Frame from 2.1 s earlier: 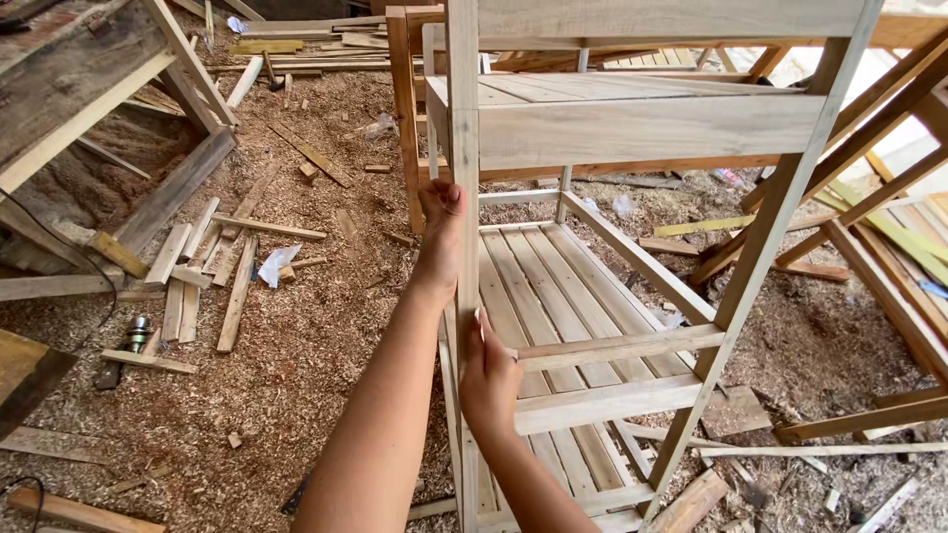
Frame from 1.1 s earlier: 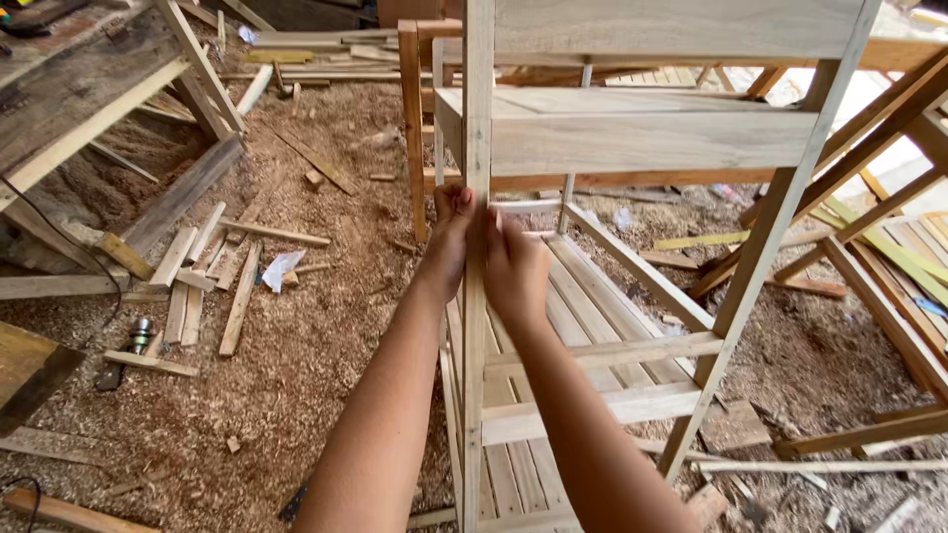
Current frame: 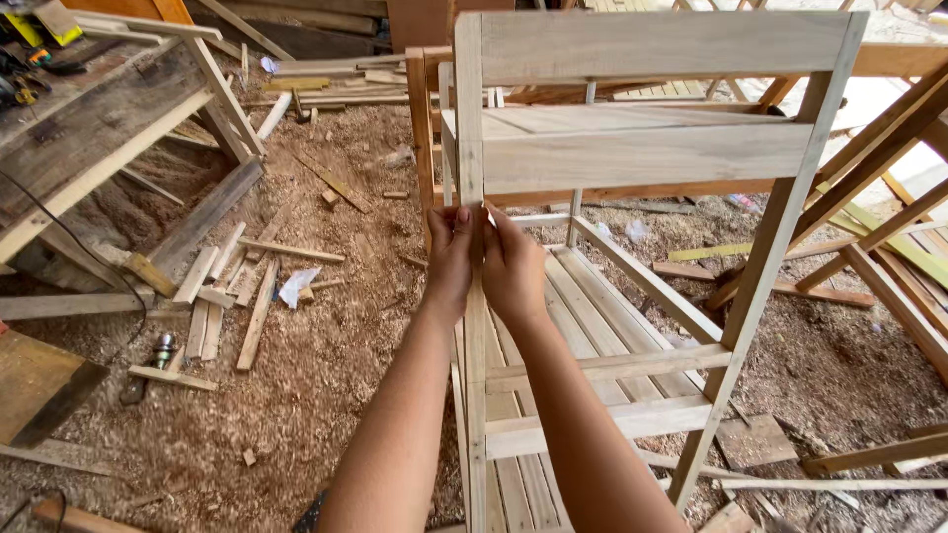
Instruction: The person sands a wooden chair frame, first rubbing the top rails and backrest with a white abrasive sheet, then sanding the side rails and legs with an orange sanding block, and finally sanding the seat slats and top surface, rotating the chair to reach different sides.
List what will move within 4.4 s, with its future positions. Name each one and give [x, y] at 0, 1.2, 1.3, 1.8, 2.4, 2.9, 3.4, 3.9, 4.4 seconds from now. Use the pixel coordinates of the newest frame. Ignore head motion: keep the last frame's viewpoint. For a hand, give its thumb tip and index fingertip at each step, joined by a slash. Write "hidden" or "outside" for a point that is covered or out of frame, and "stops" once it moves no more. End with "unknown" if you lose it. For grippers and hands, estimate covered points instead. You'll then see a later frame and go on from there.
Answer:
orange sandpaper sheet with white backing: [487, 216] [486, 345] [498, 340] [476, 368] [640, 377] [635, 353] [666, 355] [625, 358] [549, 351]
left hand: [462, 208]/[466, 211] [473, 306]/[477, 299] [464, 306]/[473, 298] [451, 325]/[455, 299] [446, 334]/[452, 344] [453, 337]/[464, 335] [455, 339]/[465, 347] [462, 333]/[467, 348] [477, 330]/[488, 339]
right hand: [493, 242]/[488, 220] [476, 387]/[482, 360] [507, 383]/[501, 373] [501, 394]/[484, 380] [632, 380]/[613, 368] [655, 383]/[639, 379] [662, 378]/[638, 366] [637, 394]/[615, 376] [574, 395]/[562, 367]

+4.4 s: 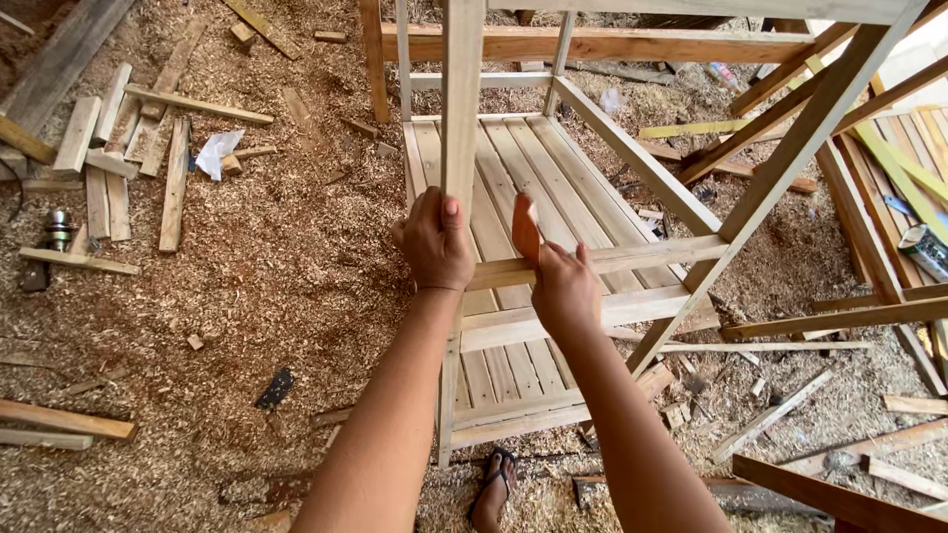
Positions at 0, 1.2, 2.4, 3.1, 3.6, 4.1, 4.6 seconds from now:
orange sandpaper sheet with white backing: [526, 230] [630, 237] [424, 229] [412, 196] [423, 233] [407, 171] [389, 173]
left hand: [448, 204]/[458, 215] [476, 207]/[481, 220] [402, 197]/[388, 179] [456, 196]/[417, 151] [430, 186]/[401, 155] [418, 205]/[403, 186] [369, 164]/[374, 123]
right hand: [549, 276]/[539, 247] [615, 266]/[616, 239] [430, 247]/[429, 204] [413, 208]/[435, 155] [454, 248]/[447, 200] [452, 242]/[447, 234] [453, 209]/[464, 216]

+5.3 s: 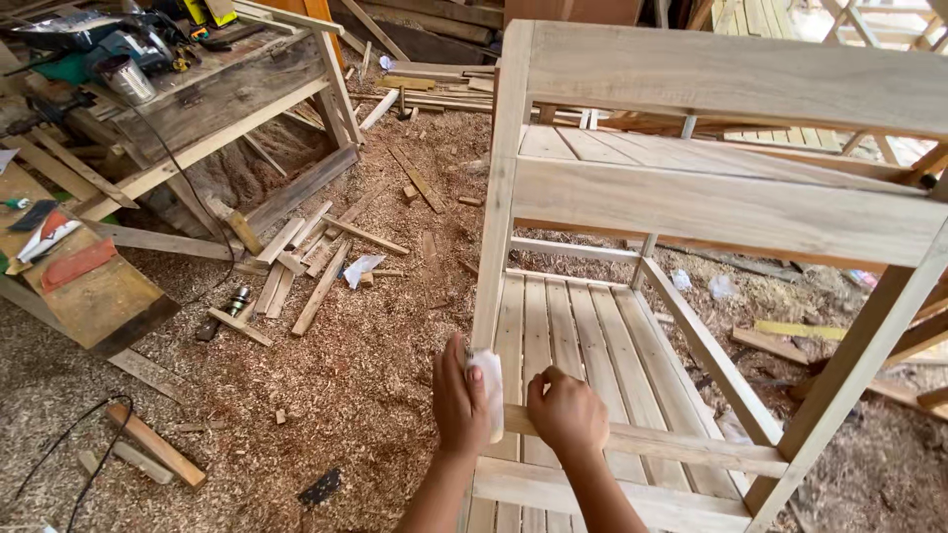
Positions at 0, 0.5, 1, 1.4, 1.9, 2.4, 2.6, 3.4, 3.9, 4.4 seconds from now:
orange sandpaper sheet with white backing: [487, 388] [501, 313] [515, 184] [477, 433] [508, 186] [489, 326] [505, 170] [510, 168] [485, 421] [510, 294]
left hand: [472, 363]/[453, 327] [491, 306]/[454, 273] [505, 170]/[458, 135] [464, 417]/[440, 373] [504, 176]/[444, 142] [479, 312]/[437, 281] [498, 159]/[444, 126] [501, 161]/[450, 130] [471, 402]/[454, 356] [533, 283]/[476, 238]

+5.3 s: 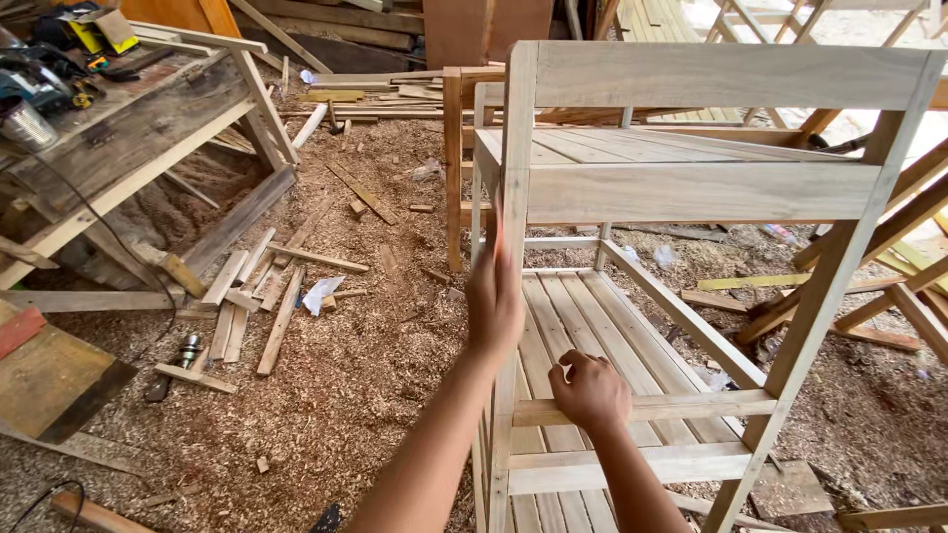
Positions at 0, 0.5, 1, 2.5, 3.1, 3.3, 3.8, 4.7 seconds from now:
orange sandpaper sheet with white backing: [498, 237] [501, 302] [490, 413] [484, 364] [468, 403] [468, 442] [471, 435] [461, 183]
left hand: [504, 244]/[507, 217] [509, 307]/[511, 274] [497, 415]/[493, 373] [496, 379]/[474, 345] [484, 407]/[463, 377] [489, 447]/[462, 415] [490, 449]/[467, 418] [461, 220]/[449, 187]
right hand: [557, 367]/[563, 365] [565, 368]/[570, 370] [568, 370]/[570, 371] [550, 363]/[554, 368] [543, 359]/[542, 363] [539, 357]/[538, 363] [527, 357]/[529, 363] [523, 356]/[524, 361]

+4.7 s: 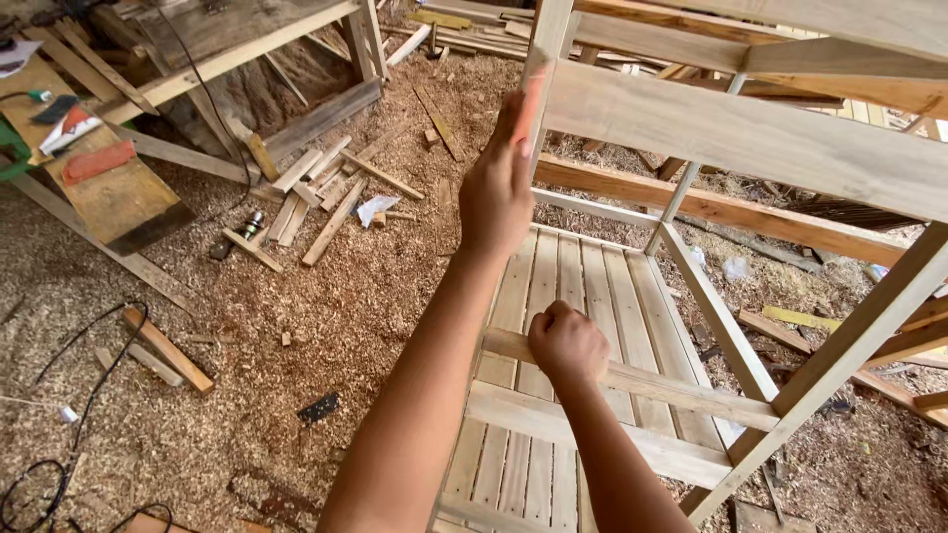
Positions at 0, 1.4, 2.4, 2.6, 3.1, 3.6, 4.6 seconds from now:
orange sandpaper sheet with white backing: [529, 107] [470, 361] [501, 324] [543, 228] [528, 224] [460, 412] [486, 307]
left hand: [518, 147]/[516, 109] [491, 297]/[524, 324] [503, 273]/[529, 290] [532, 171]/[549, 195] [524, 171]/[545, 195] [481, 375]/[498, 393] [489, 316]/[518, 340]
right hand: [547, 316]/[548, 322] [572, 343]/[573, 347] [579, 343]/[578, 347] [582, 343]/[580, 346] [579, 354]/[580, 357] [584, 347]/[583, 350] [589, 356]/[586, 358]

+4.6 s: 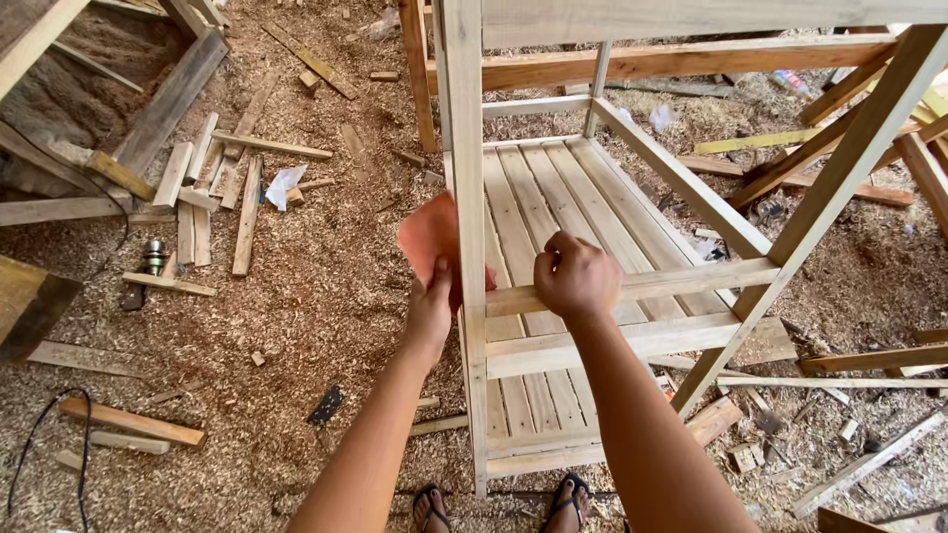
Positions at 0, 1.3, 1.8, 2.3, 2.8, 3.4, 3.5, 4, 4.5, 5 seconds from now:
orange sandpaper sheet with white backing: [436, 244] [426, 280] [433, 288] [412, 259] [301, 209] [545, 196] [533, 199] [497, 230] [497, 297] [517, 246]
left hand: [442, 253]/[480, 265] [444, 286]/[453, 277] [450, 287]/[453, 283] [436, 275]/[431, 282] [355, 221]/[377, 236] [505, 272]/[481, 252] [498, 290]/[474, 271] [506, 284]/[498, 273] [456, 220]/[440, 211] [458, 224]/[455, 231]
right hand: [553, 254]/[550, 256] [548, 249]/[546, 252] [547, 251]/[544, 258] [545, 253]/[542, 253] [540, 246]/[537, 248] [552, 210]/[547, 206] [540, 209]/[547, 217] [506, 236]/[509, 232] [471, 272]/[465, 268] [500, 257]/[512, 258]

